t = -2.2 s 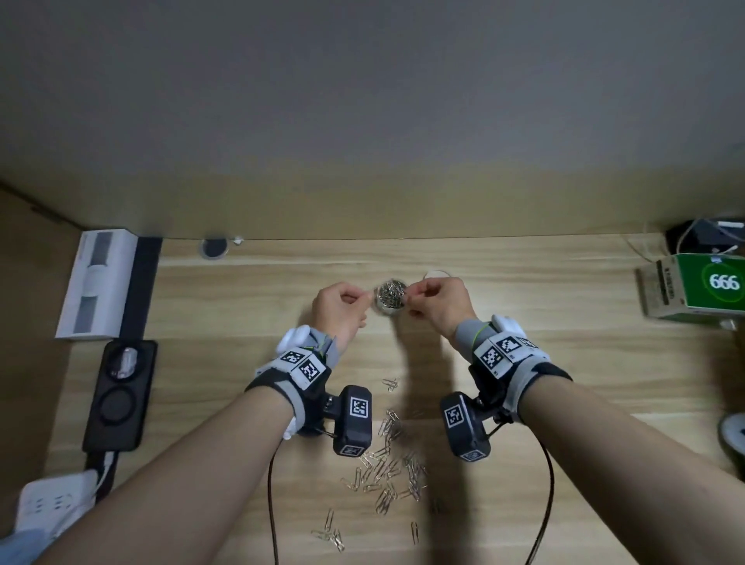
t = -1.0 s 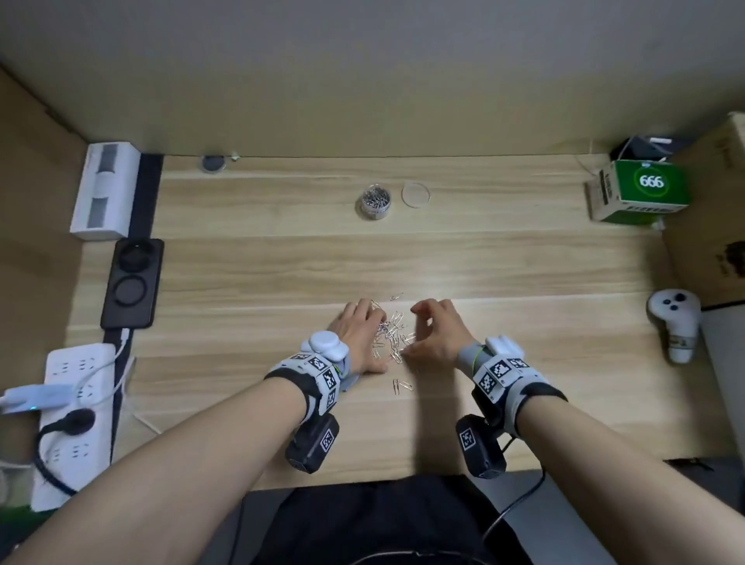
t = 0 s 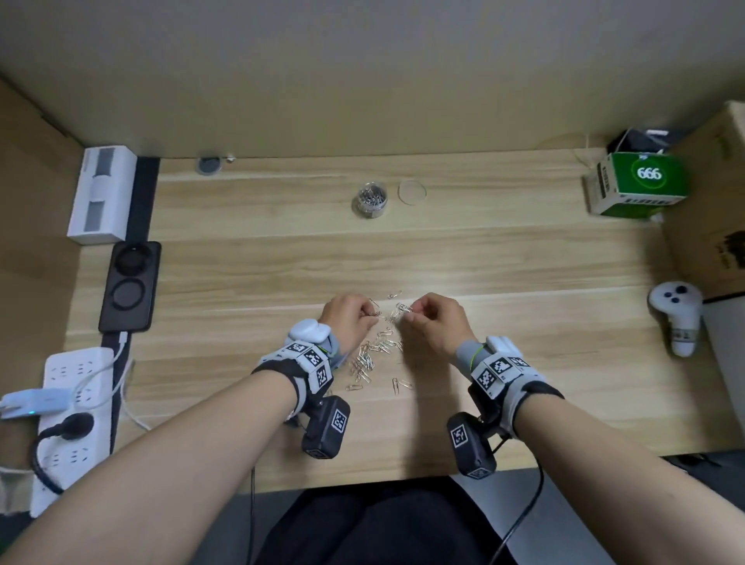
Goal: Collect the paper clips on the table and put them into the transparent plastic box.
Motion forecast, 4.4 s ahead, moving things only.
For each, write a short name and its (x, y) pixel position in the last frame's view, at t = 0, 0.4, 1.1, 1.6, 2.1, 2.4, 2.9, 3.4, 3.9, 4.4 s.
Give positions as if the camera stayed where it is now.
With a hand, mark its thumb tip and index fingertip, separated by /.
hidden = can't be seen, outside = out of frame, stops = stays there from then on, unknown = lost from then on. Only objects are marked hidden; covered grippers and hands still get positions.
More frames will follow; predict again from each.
small bunch of paper clips: (376, 308) (371, 221) (370, 189) hidden hidden hidden hidden hidden hidden hidden
small bunch of paper clips: (403, 308) (407, 244) (399, 210) (378, 188) hidden hidden hidden hidden hidden hidden
left hand: (376, 320)/(372, 319) (375, 228)/(371, 229) (367, 196)/(368, 180) (339, 209)/(342, 202) (377, 252)/(377, 240) (374, 279)/(371, 279) (373, 291)/(370, 256) (366, 353)/(388, 337) (341, 401)/(335, 345) (375, 354)/(369, 342)
right hand: (406, 317)/(412, 317) (411, 255)/(417, 252) (402, 219)/(405, 217) (382, 185)/(384, 196) (404, 262)/(404, 261) (404, 284)/(399, 279) (418, 291)/(405, 290) (403, 328)/(405, 315) (393, 371)/(406, 322) (400, 342)/(401, 339)

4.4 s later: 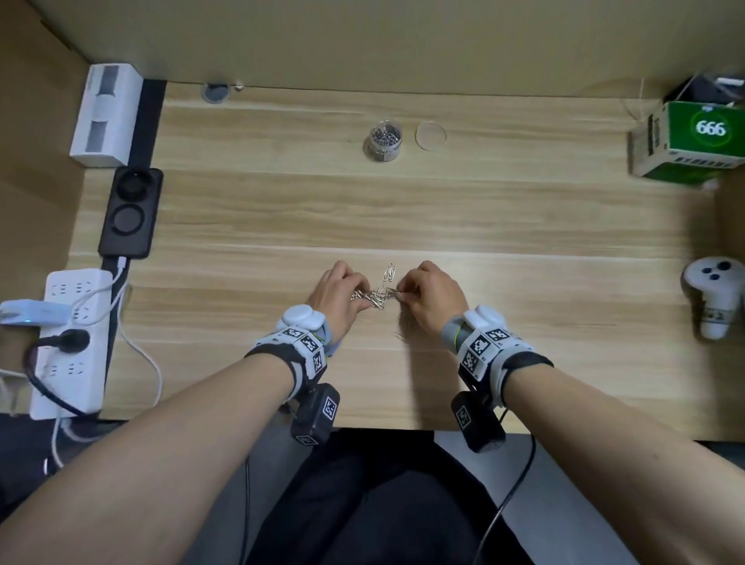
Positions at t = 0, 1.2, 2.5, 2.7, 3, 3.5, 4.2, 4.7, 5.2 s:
loose pile of silver paper clips: (378, 295) (373, 274) (373, 274) (373, 274) (373, 274) (380, 288) (371, 294) (385, 285) (398, 298)
small bunch of paper clips: (364, 296) (389, 133) hidden hidden hidden hidden hidden hidden hidden
small bunch of paper clips: (391, 291) (413, 148) (387, 117) hidden hidden hidden hidden hidden hidden
left hand: (372, 305)/(367, 292) (387, 139)/(389, 132) (356, 134)/(363, 117) (351, 153)/(365, 137) (367, 221)/(380, 211) (349, 307)/(348, 289) (360, 311)/(361, 297) (385, 307)/(374, 271) (387, 292)/(383, 291)
right hand: (400, 295)/(401, 293) (414, 157)/(416, 159) (397, 112)/(389, 117) (416, 123)/(407, 128) (425, 207)/(418, 212) (387, 310)/(411, 280) (393, 299)/(391, 290) (400, 287)/(396, 282) (398, 325)/(407, 292)

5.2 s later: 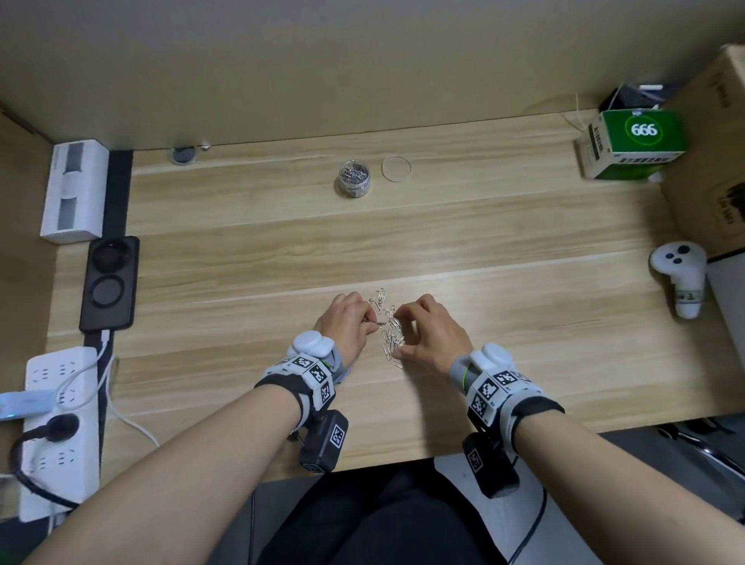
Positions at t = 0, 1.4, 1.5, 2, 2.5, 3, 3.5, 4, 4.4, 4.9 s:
loose pile of silver paper clips: (390, 328) (360, 324) (360, 324) (360, 324) (360, 324) (360, 324) (371, 323) (360, 323) (377, 330) (366, 312)
small bunch of paper clips: (380, 323) (356, 171) (354, 167) hidden hidden hidden hidden hidden hidden hidden
small bunch of paper clips: (396, 332) (369, 181) (365, 167) (361, 167) hidden hidden hidden hidden hidden hidden
left hand: (378, 324)/(374, 323) (352, 168)/(351, 166) (352, 162)/(350, 160) (346, 164)/(350, 160) (327, 182)/(340, 172) (338, 285)/(351, 283) (349, 335)/(361, 332) (336, 369)/(335, 358) (372, 327)/(371, 327) (337, 337)/(340, 307)
right hand: (394, 354)/(397, 320) (370, 185)/(372, 182) (367, 172)/(369, 170) (364, 169)/(365, 163) (388, 183)/(385, 172) (400, 274)/(393, 265) (394, 316)/(384, 316) (389, 319)/(378, 315) (395, 366)/(404, 349) (368, 320)/(376, 317)

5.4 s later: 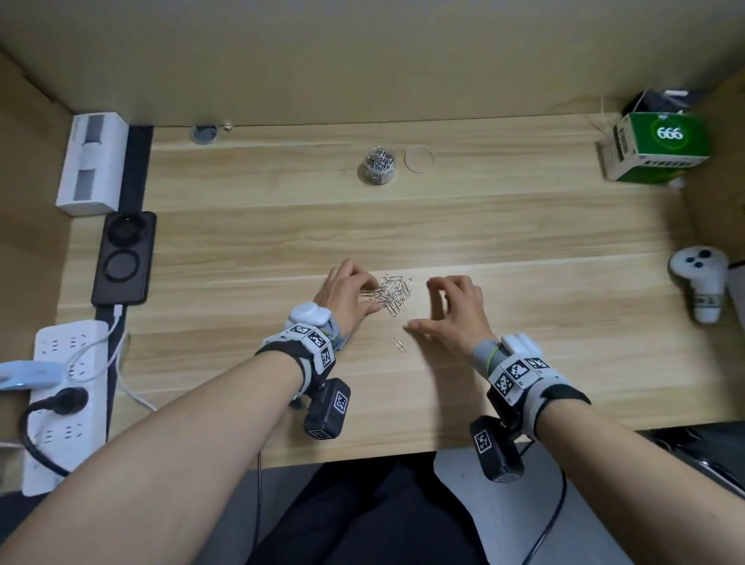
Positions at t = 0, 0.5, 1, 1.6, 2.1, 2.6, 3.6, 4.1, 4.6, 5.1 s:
loose pile of silver paper clips: (392, 294) (389, 290) (378, 300) (381, 294) (381, 294) (381, 294) (381, 294) (369, 296) (383, 309) (396, 318)
small bunch of paper clips: hidden (371, 310) (369, 306) (378, 232) (383, 158) hidden hidden hidden hidden hidden
small bunch of paper clips: hidden hidden (389, 299) (406, 240) (404, 172) (384, 157) hidden hidden hidden hidden
small bunch of paper clips: hidden hidden hidden hidden hidden hidden hidden hidden (364, 298) (390, 290)
small bunch of paper clips: hidden hidden hidden hidden hidden hidden hidden hidden (398, 310) (423, 298)
left hand: (382, 307)/(378, 289) (365, 311)/(362, 311) (364, 308)/(363, 310) (372, 233)/(369, 237) (383, 154)/(381, 155) (366, 160)/(365, 153) (360, 295)/(358, 286) (343, 331)/(343, 324) (370, 314)/(362, 286) (380, 294)/(376, 295)
right hand: (407, 326)/(429, 285) (387, 307)/(399, 283) (395, 305)/(401, 299) (407, 251)/(414, 251) (404, 178)/(409, 177) (386, 161)/(392, 157) (425, 278)/(422, 271) (369, 315)/(377, 295) (406, 314)/(409, 313) (428, 302)/(433, 301)

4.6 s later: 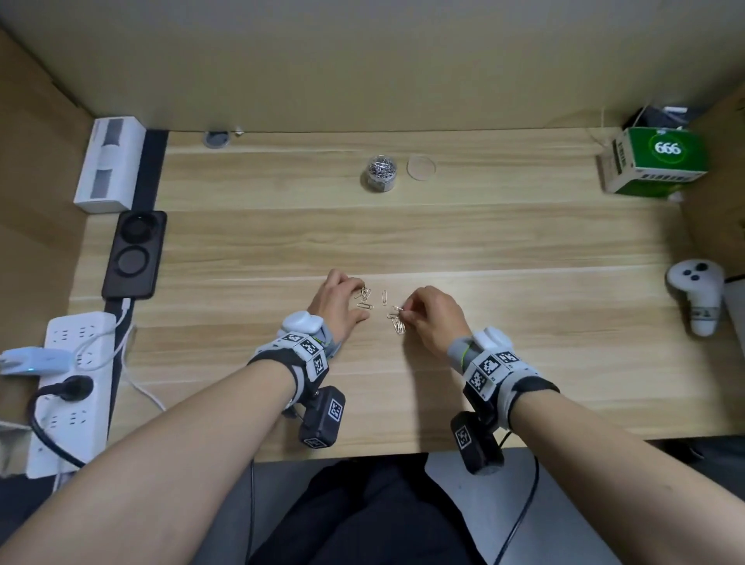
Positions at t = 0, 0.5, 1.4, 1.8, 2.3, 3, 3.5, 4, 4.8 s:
loose pile of silver paper clips: (382, 310) (394, 319) (394, 319) (394, 319) (394, 319) (394, 319) (394, 319) (383, 316) (381, 311)
small bunch of paper clips: (364, 298) (390, 292) (384, 163) hidden hidden hidden hidden hidden hidden
small bunch of paper clips: (397, 311) (421, 300) (405, 181) (393, 154) hidden hidden hidden hidden hidden
left hand: (369, 314)/(363, 287) (380, 295)/(375, 296) (383, 170)/(385, 164) (370, 164)/(373, 153) (339, 181)/(347, 170) (383, 296)/(392, 287) (348, 304)/(360, 300) (358, 321)/(367, 317) (329, 324)/(344, 321)
right hand: (404, 316)/(407, 315) (426, 305)/(431, 304) (413, 185)/(412, 178) (397, 160)/(397, 151) (396, 147)/(392, 138) (438, 277)/(428, 273) (438, 313)/(432, 312) (409, 323)/(397, 314) (380, 325)/(394, 310)

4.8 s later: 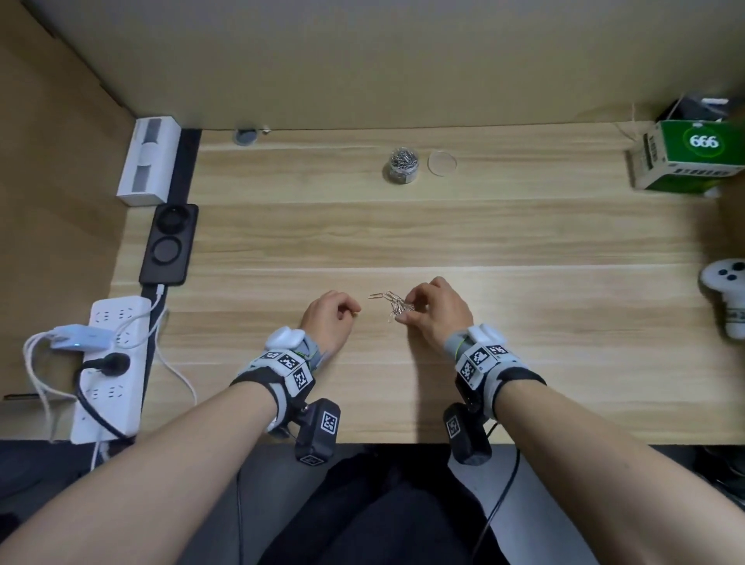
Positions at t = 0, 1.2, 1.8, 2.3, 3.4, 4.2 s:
small bunch of paper clips: hidden (399, 298) (402, 186) (405, 156) hidden hidden
small bunch of paper clips: hidden (411, 298) (430, 209) (425, 162) hidden hidden
left hand: (345, 316)/(360, 313) (398, 303)/(392, 303) (398, 190)/(398, 188) (406, 155)/(401, 154) (366, 206)/(377, 194) (392, 315)/(397, 295)
right hand: (395, 318)/(409, 304) (417, 305)/(422, 305) (432, 215)/(437, 214) (423, 170)/(429, 166) (433, 195)/(423, 182) (437, 289)/(430, 279)

